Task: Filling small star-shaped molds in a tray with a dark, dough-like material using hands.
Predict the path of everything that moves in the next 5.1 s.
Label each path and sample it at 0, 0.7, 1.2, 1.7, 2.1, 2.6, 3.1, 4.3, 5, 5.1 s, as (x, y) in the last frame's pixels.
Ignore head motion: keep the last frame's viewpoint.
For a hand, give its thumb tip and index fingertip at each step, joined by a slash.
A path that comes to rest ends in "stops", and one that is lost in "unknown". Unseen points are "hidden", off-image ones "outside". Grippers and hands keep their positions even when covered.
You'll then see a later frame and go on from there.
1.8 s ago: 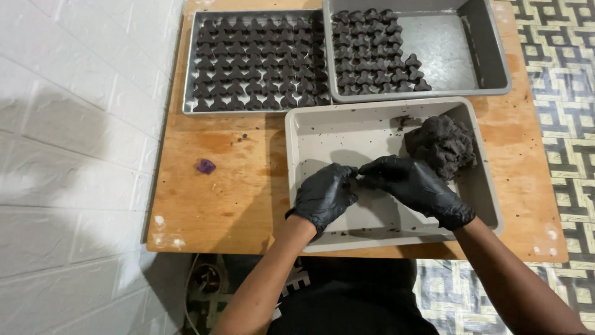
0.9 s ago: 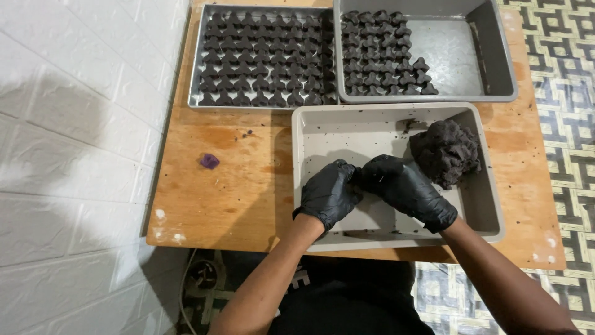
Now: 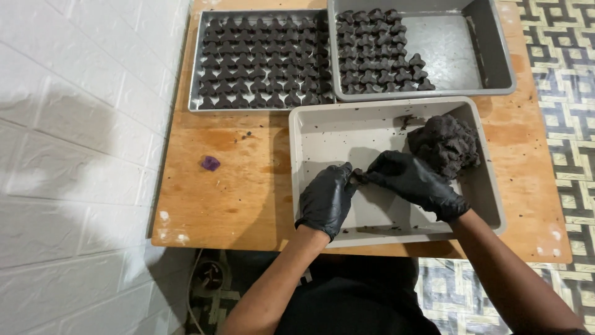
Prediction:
left hand: (357, 182)/(350, 164) (354, 184)/(351, 169) (360, 186)/(353, 173) (362, 187)/(355, 185) (356, 184)/(353, 180) (356, 183)/(353, 182) (356, 184)/(351, 181) (360, 182)/(359, 173) stops
right hand: (364, 176)/(366, 167) (362, 177)/(365, 168) (367, 180)/(364, 167) (378, 178)/(372, 168) (372, 189)/(363, 168) (377, 178)/(369, 171) (376, 193)/(366, 171) (389, 182)/(385, 171) (381, 186)/(371, 168) (379, 195)/(365, 173)

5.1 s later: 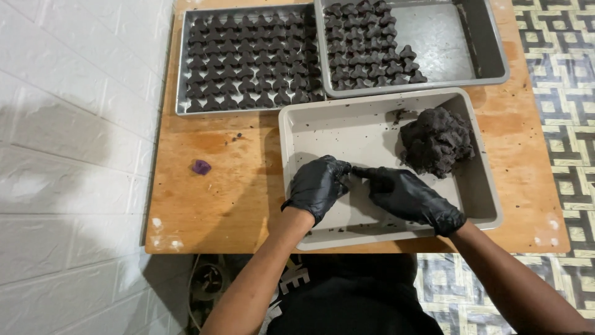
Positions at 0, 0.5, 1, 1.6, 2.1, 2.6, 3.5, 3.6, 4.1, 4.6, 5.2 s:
left hand: (350, 182)/(347, 175) (345, 180)/(350, 173) (352, 188)/(354, 175) (354, 184)/(346, 160) (356, 188)/(349, 172) (354, 184)/(350, 167) (355, 199)/(342, 176) (355, 199)/(341, 176) (349, 192)/(342, 166) (352, 183)/(346, 164) (349, 189)/(346, 165)
right hand: (371, 194)/(357, 173) (366, 189)/(354, 175) (369, 206)/(365, 185) (356, 177)/(353, 164) (348, 178)/(348, 162) (357, 171)/(351, 157) (356, 189)/(363, 170) (351, 188)/(362, 170) (358, 176)/(356, 165) (346, 177)/(347, 169) (367, 182)/(364, 169)

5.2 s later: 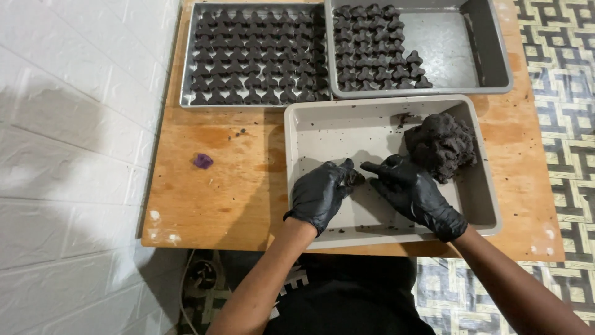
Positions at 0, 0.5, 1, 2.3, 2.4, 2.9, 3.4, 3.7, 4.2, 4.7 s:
left hand: (351, 189)/(349, 165) (350, 185)/(350, 169) (351, 183)/(349, 166) (366, 220)/(349, 177) (366, 221)/(348, 177) (365, 224)/(349, 177) (356, 214)/(345, 174) (353, 199)/(348, 160) (353, 185)/(350, 164) (348, 185)/(339, 145)
right hand: (371, 182)/(368, 169) (366, 194)/(359, 183) (369, 192)/(360, 177) (353, 198)/(354, 174) (355, 194)/(355, 175) (359, 177)/(360, 167) (374, 197)/(367, 175) (363, 201)/(363, 177) (363, 205)/(357, 182) (350, 202)/(346, 172)

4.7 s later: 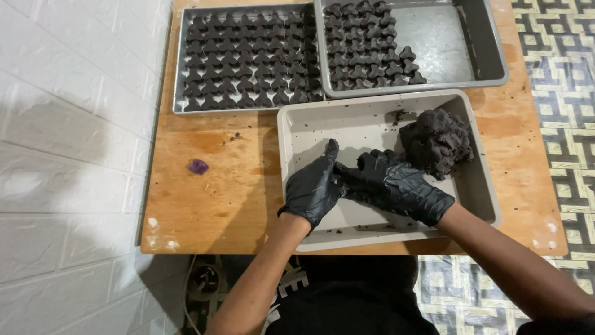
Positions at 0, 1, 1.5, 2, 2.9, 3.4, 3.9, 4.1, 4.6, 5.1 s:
left hand: (344, 185)/(333, 144) (368, 218)/(353, 173) (364, 216)/(355, 169) (351, 198)/(335, 155) (349, 191)/(335, 157) (354, 186)/(350, 174) (356, 179)/(348, 174) (356, 178)/(347, 175) (356, 184)/(349, 156) (353, 185)/(347, 156)
right hand: (347, 201)/(342, 171) (367, 202)/(362, 171) (380, 187)/(373, 159) (363, 197)/(352, 167) (363, 205)/(353, 170) (356, 190)/(358, 178) (355, 190)/(368, 175) (351, 191)/(365, 175) stops

